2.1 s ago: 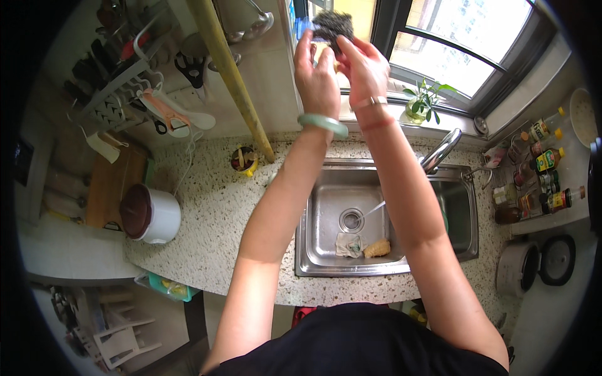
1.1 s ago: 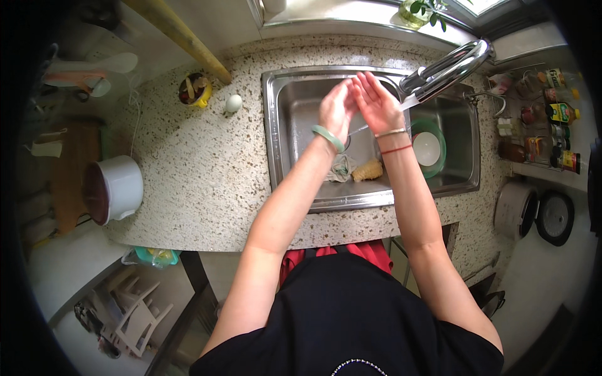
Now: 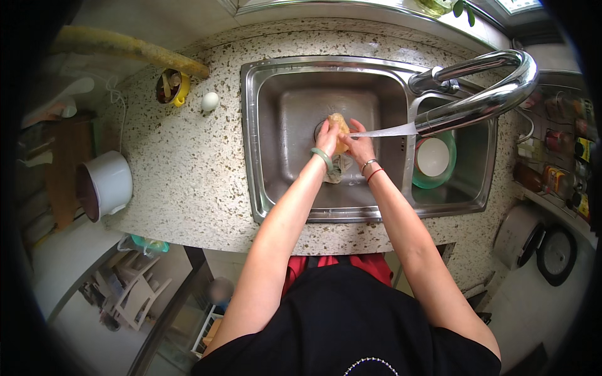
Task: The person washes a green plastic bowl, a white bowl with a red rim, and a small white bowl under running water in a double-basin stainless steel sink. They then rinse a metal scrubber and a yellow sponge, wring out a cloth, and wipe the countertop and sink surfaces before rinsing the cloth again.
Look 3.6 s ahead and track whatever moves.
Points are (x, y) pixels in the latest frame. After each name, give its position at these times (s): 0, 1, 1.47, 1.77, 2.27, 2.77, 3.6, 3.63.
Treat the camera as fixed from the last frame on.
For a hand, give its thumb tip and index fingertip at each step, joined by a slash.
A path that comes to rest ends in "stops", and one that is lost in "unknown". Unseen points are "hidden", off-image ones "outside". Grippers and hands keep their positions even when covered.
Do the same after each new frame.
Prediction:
yellow loofah sponge: (340, 133) (332, 123) (353, 139) (336, 117) (350, 130) hidden hidden hidden
left hand: (334, 119)/(335, 117) (342, 125)/(345, 111) (346, 124)/(347, 118) (345, 137)/(337, 122) (350, 121)/(340, 113) (336, 112)/(344, 110) (353, 122)/(354, 121) (351, 119)/(354, 119)
right hand: (343, 133)/(350, 122) (345, 104)/(337, 117) (364, 122)/(349, 125) (345, 105)/(333, 111) (354, 117)/(353, 106) (351, 107)/(339, 115) (357, 117)/(348, 123) (356, 116)/(346, 124)

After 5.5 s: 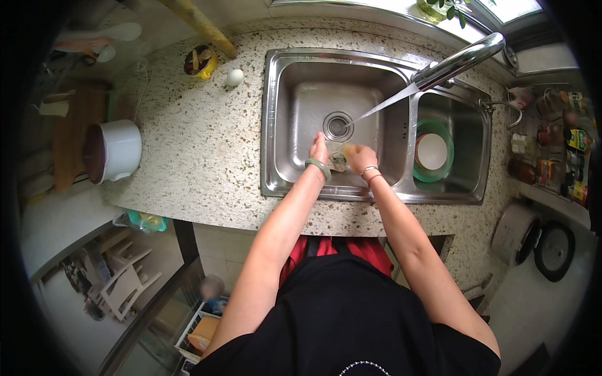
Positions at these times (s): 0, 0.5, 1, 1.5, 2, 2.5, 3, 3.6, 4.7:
yellow loofah sponge: (349, 153) (332, 133) (332, 80) hidden hidden hidden hidden hidden hidden
green and white dishcloth: (337, 163) (337, 163) (337, 163) (337, 163) (337, 163) (337, 163) (339, 159) (349, 120) (344, 113)
left hand: (317, 130)/(317, 136) (307, 126)/(308, 132) (318, 86)/(311, 74) unknown
right hand: (349, 148)/(353, 147) (340, 134)/(333, 135) (339, 86)/(338, 80) unknown

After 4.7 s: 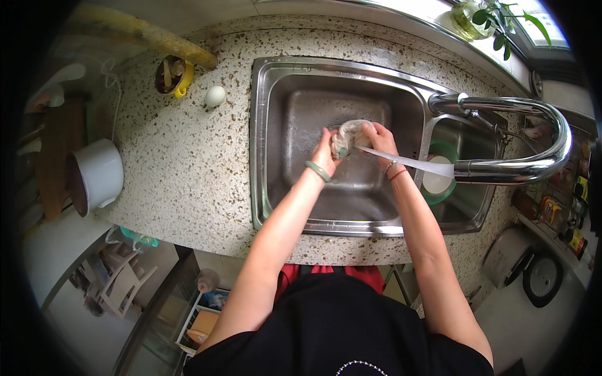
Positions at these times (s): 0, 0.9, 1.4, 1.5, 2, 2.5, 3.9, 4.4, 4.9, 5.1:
green and white dishcloth: (350, 136) (357, 151) (354, 145) (354, 150) (331, 171) (351, 102) hidden (361, 118) (321, 145) (338, 138)
left hand: (325, 126)/(339, 131) (348, 128)/(357, 136) (341, 124)/(358, 131) (350, 125)/(364, 135) (323, 168)/(321, 157) (344, 107)/(343, 105) (344, 121)/(349, 131) (352, 132)/(349, 122) (314, 136)/(311, 133) (329, 124)/(337, 129)
right hand: (363, 125)/(360, 129) (365, 120)/(364, 131) (369, 129)/(372, 121) (364, 131)/(358, 134) (342, 167)/(343, 162) (353, 122)/(351, 106) (345, 129)/(348, 137) (379, 130)/(379, 124) (330, 153)/(327, 146) (345, 138)/(340, 128)

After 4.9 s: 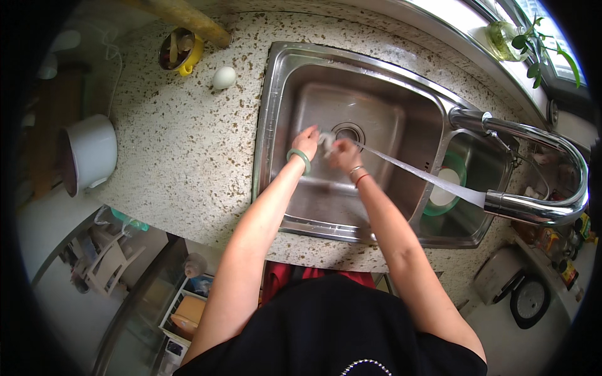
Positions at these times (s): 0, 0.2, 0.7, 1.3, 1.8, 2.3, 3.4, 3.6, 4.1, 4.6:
green and white dishcloth: (325, 143) (346, 137) (370, 142) (361, 134) (368, 156) (379, 158) hidden hidden (366, 187) (371, 198)
left hand: (319, 132)/(316, 129) (336, 122)/(343, 127) (360, 115)/(360, 138) (337, 128)/(345, 129) (361, 130)/(370, 146) (389, 154)/(392, 166) (365, 173)/(361, 173) (359, 177)/(349, 176) (364, 179)/(361, 168) (370, 178)/(372, 165)
right hand: (333, 151)/(331, 143) (352, 137)/(348, 127) (344, 143)/(348, 155) (373, 140)/(376, 136) (379, 161)/(378, 153) (388, 145)/(371, 128) (364, 121)/(361, 139) (366, 129)/(363, 143) (394, 151)/(388, 173) (407, 151)/(399, 182)

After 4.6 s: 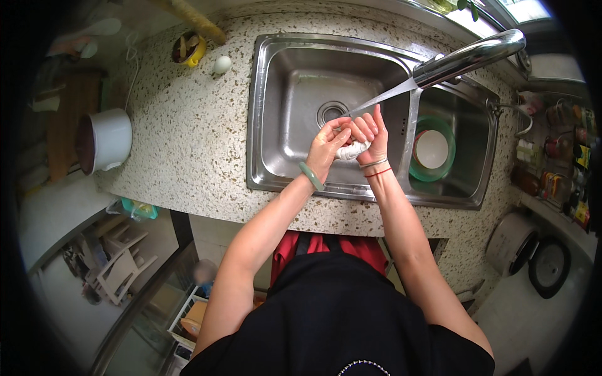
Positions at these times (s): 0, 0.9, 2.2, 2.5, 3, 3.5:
green and white dishcloth: (353, 149) (348, 137) (223, 124) (233, 122) (229, 102) (235, 115)
left hand: (348, 128)/(350, 120) (342, 139)/(337, 135) (195, 118)/(193, 107) (239, 149)/(235, 126) (231, 123)/(229, 104) (219, 80)/(217, 68)
right hand: (380, 105)/(378, 133) (359, 126)/(347, 120) (263, 121)/(261, 107) (231, 154)/(238, 126) (238, 105)/(238, 95) (225, 77)/(224, 60)

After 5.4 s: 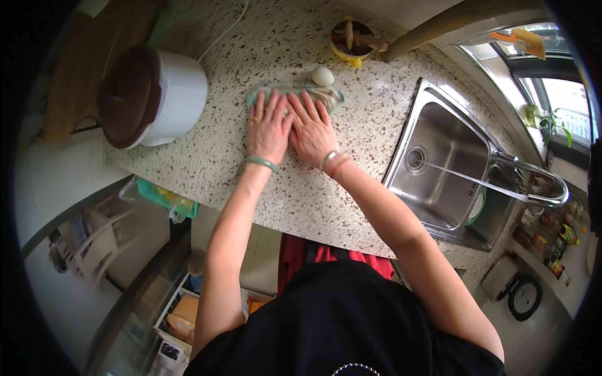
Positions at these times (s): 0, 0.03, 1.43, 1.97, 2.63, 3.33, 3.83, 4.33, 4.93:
green and white dishcloth: (293, 98) (289, 96) (321, 145) (358, 140) (280, 124) (204, 159) (161, 150) (298, 197) (378, 108)
left hand: (292, 115)/(283, 95) (287, 115)/(278, 95) (334, 181)/(320, 149) (372, 174)/(363, 142) (292, 151)/(272, 126) (215, 178)/(198, 165) (170, 161)/(161, 154) (321, 225)/(297, 208) (398, 143)/(381, 110)
right hand: (290, 127)/(288, 101) (287, 126)/(285, 100) (329, 179)/(322, 153) (368, 175)/(365, 148) (288, 155)/(277, 127) (219, 182)/(202, 164) (177, 166)/(164, 154) (324, 226)/(304, 210) (390, 144)/(384, 120)

